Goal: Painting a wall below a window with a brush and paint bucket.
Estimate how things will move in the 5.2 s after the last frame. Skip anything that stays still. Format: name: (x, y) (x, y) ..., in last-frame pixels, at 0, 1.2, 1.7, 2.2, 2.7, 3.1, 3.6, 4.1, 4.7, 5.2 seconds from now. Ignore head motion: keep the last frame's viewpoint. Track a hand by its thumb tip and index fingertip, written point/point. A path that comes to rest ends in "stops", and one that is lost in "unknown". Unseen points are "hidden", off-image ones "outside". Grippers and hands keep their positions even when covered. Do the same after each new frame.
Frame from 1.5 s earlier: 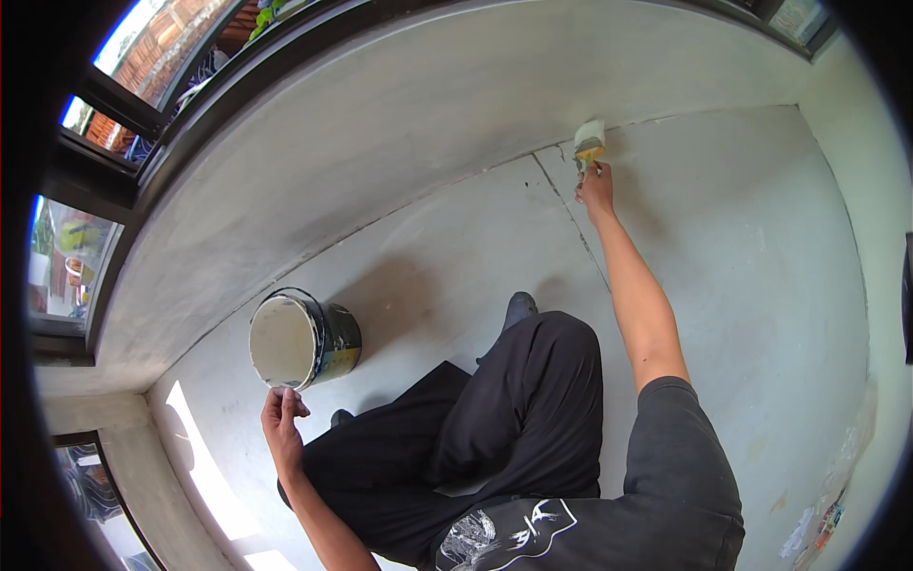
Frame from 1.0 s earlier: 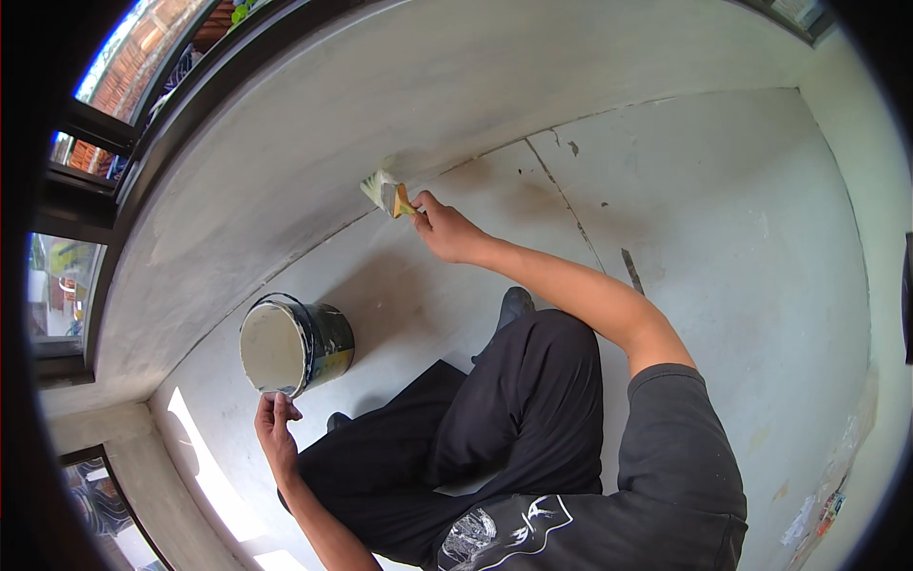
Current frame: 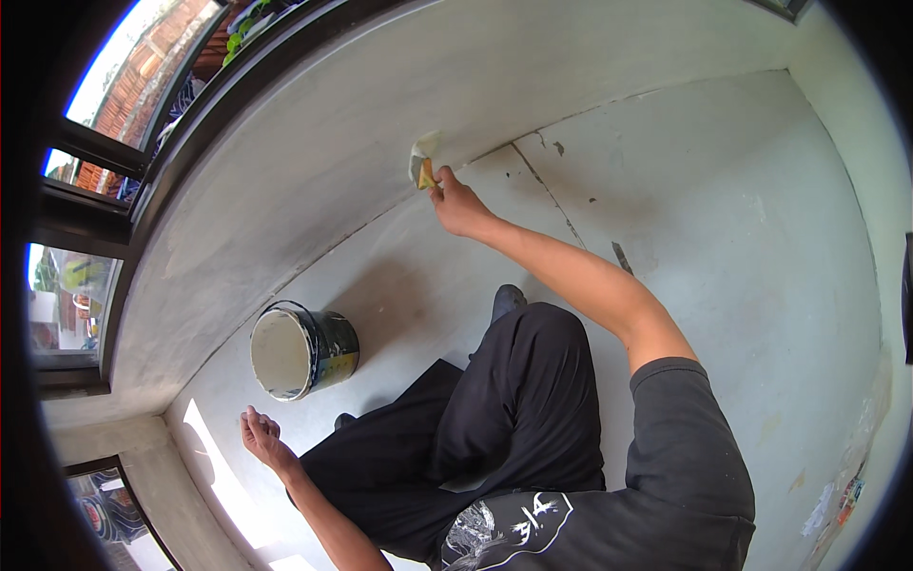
paintbrush with yellow and blue handle: (425, 170) (287, 226) (447, 151) (238, 248) (356, 210) (393, 203) (307, 254) (442, 186) (449, 153) (320, 244)
paint bucket: (302, 351) (302, 351) (302, 351) (298, 354) (282, 383) (285, 383) (285, 384) (288, 377) (288, 377) (282, 386)
left hand: (246, 407)/(256, 424) (251, 419)/(254, 414) (269, 404)/(264, 395) (277, 372)/(279, 370) (261, 415)/(262, 413) (262, 413)/(263, 413) (263, 411)/(263, 412) (256, 412)/(258, 418) (237, 402)/(245, 412) (238, 393)/(245, 402)
right hand: (434, 191)/(441, 183) (292, 257)/(308, 225) (439, 181)/(450, 171) (240, 276)/(252, 250) (363, 230)/(373, 216) (393, 224)/(405, 212) (325, 266)/(331, 251) (435, 210)/(446, 198) (441, 178)/(453, 171) (351, 255)/(355, 235)

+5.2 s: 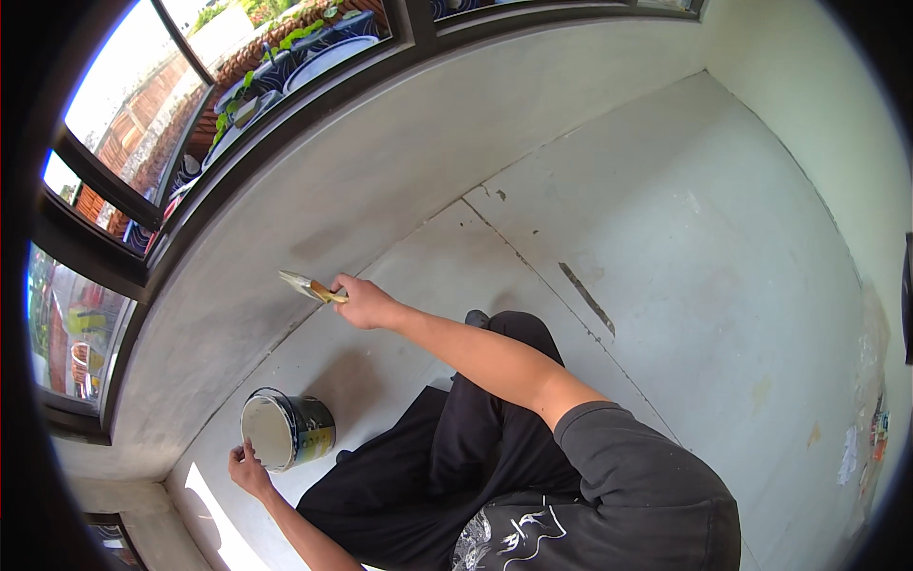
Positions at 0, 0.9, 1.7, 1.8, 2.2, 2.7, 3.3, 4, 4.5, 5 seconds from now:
paintbrush with yellow and blue handle: (315, 290) (349, 253) (322, 271) (321, 269) (315, 282) (309, 349) (292, 402) (298, 398) (306, 420) (298, 404)
paint bucket: (285, 430) (285, 422) (293, 421) (295, 418) (310, 400) (312, 402) (318, 405) stops
left hand: (243, 437)/(250, 446) (244, 437)/(244, 442) (250, 446)/(261, 449) (252, 443)/(263, 446) (268, 424)/(279, 430) (274, 420)/(281, 428) (283, 422)/(281, 428) (281, 419)/(275, 422) stops
right hand: (342, 298)/(344, 282) (364, 276)/(360, 268) (360, 273)/(348, 265) (361, 273)/(348, 265) (359, 281)/(345, 273) (349, 333)/(338, 329) (299, 406)/(295, 395) (315, 405)/(302, 401) (327, 416)/(312, 421) (322, 408)/(309, 408)

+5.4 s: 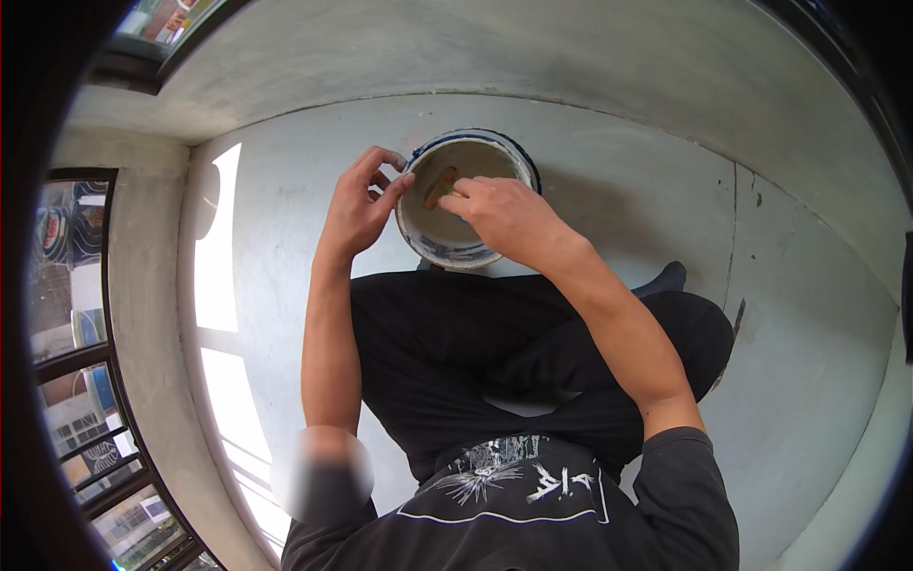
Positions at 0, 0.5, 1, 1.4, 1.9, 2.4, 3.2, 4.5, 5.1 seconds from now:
paintbrush with yellow and blue handle: (442, 188) (434, 204) (460, 170) (439, 199) (437, 199) (472, 160) (612, 24) (728, 93) (728, 92)
paint bucket: (466, 200) (471, 201) (470, 205) (473, 196) (473, 196) (435, 187) (428, 189) (415, 163) (397, 174)
left hand: (412, 177)/(402, 172) (420, 177)/(411, 169) (420, 175)/(413, 165) (419, 172)/(410, 165) (419, 171)/(409, 163) (374, 171)/(372, 176) (397, 144)/(391, 154) (353, 167)/(360, 172) (340, 184)/(345, 192)
right hand: (470, 215)/(452, 208) (462, 222)/(450, 220) (479, 196)/(468, 182) (460, 221)/(444, 207) (460, 221)/(446, 207) (508, 172)/(505, 155) (658, 61)/(651, 50) (709, 119)/(729, 112) (710, 115)/(722, 109)

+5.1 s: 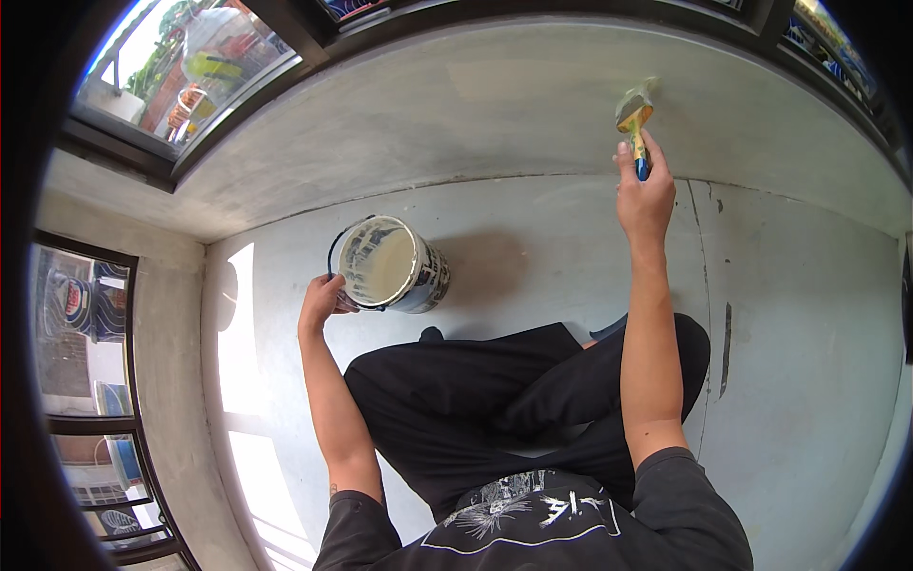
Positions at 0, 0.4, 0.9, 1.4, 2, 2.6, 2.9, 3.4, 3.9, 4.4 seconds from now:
paintbrush with yellow and blue handle: (636, 120) (639, 121) (623, 127) (427, 135) (684, 134) (373, 126) (643, 110) (521, 76) (641, 79) (496, 85)
paint bucket: (389, 264) (342, 310) (336, 321) (332, 333) (315, 339) stops
left hand: (343, 277)/(348, 284) (304, 338)/(318, 345) (282, 309)/(296, 309) (280, 343)/(290, 346) (271, 360)/(281, 361) stops
right hand: (624, 148)/(638, 138) (630, 148)/(642, 135) (614, 150)/(626, 134) (417, 171)/(440, 149) (681, 160)/(686, 148) (389, 153)/(401, 136) (648, 137)/(651, 123) (512, 105)/(530, 92) (636, 113)/(638, 100) (509, 117)/(519, 101)

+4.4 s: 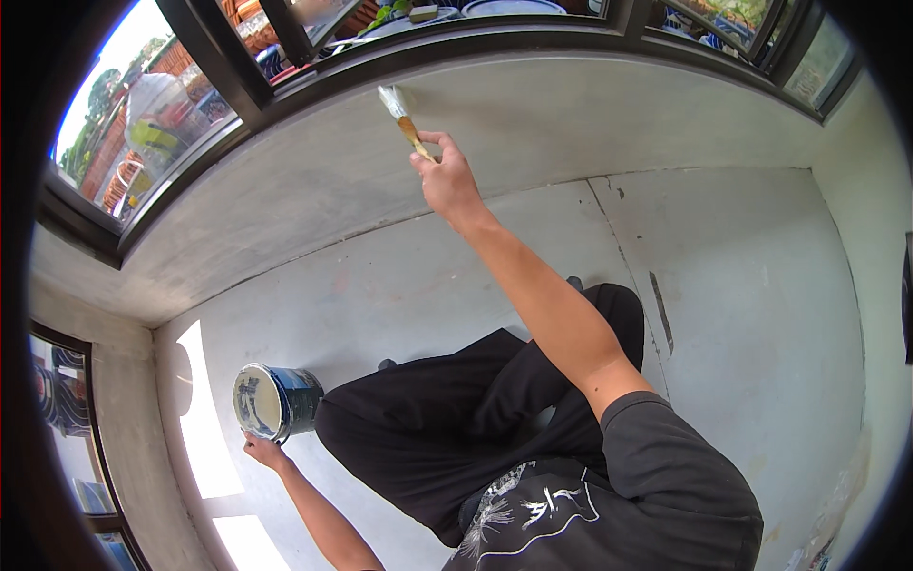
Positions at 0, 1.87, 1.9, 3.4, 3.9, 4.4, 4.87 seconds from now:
paintbrush with yellow and blue handle: (408, 127) (520, 194) (513, 195) (307, 244) (480, 179) (374, 189) (489, 138)
right hand: (422, 152)/(428, 138) (516, 211)/(527, 199) (503, 213)/(515, 200) (325, 257)/(332, 243) (466, 200)/(480, 190) (386, 211)/(391, 195) (471, 160)/(484, 154)

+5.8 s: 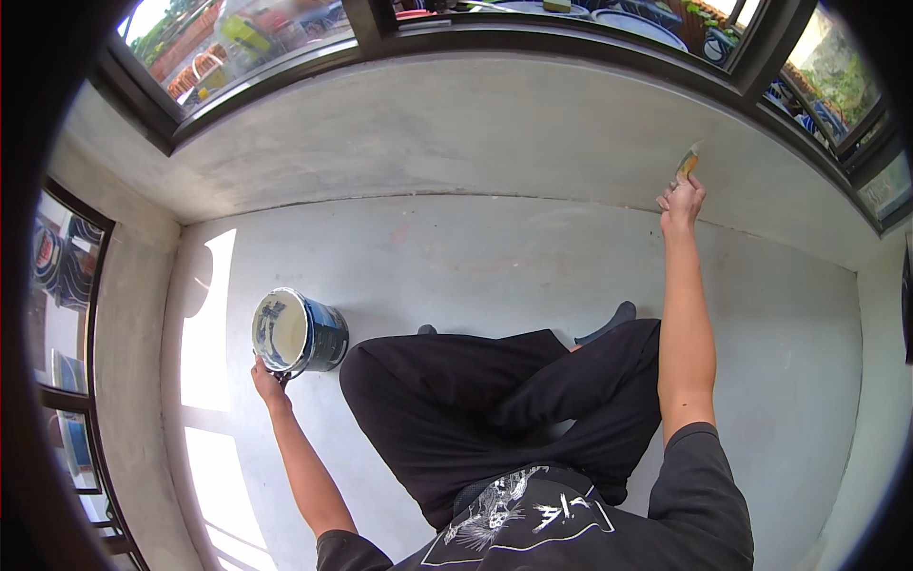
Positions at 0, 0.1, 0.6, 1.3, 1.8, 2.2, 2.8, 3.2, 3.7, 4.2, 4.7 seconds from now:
paintbrush with yellow and blue handle: (688, 164) (596, 136) (356, 172) (570, 217) (551, 187) (389, 140) (290, 243) (320, 253) (319, 255) (317, 260) (308, 268)
paint bucket: (298, 331) (296, 336) (298, 312) (310, 259) stops
left hand: (257, 354)/(266, 355) (259, 355)/(270, 356) (292, 334)/(305, 334) (316, 352)/(326, 355) (333, 533)/(340, 534) (291, 478)/(300, 487) (298, 501)/(301, 507) (303, 497)/(305, 504) (298, 482)/(300, 490) (310, 489)/(314, 498) (179, 404)/(193, 409)
right hand: (676, 172)/(684, 172) (589, 149)/(600, 150) (375, 195)/(384, 181) (588, 238)/(584, 240) (566, 207)/(560, 205) (433, 156)/(433, 136) (296, 230)/(299, 219) (317, 253)/(323, 240) (313, 259)/(323, 245) (317, 267)/(322, 253) (309, 275)/(312, 265)

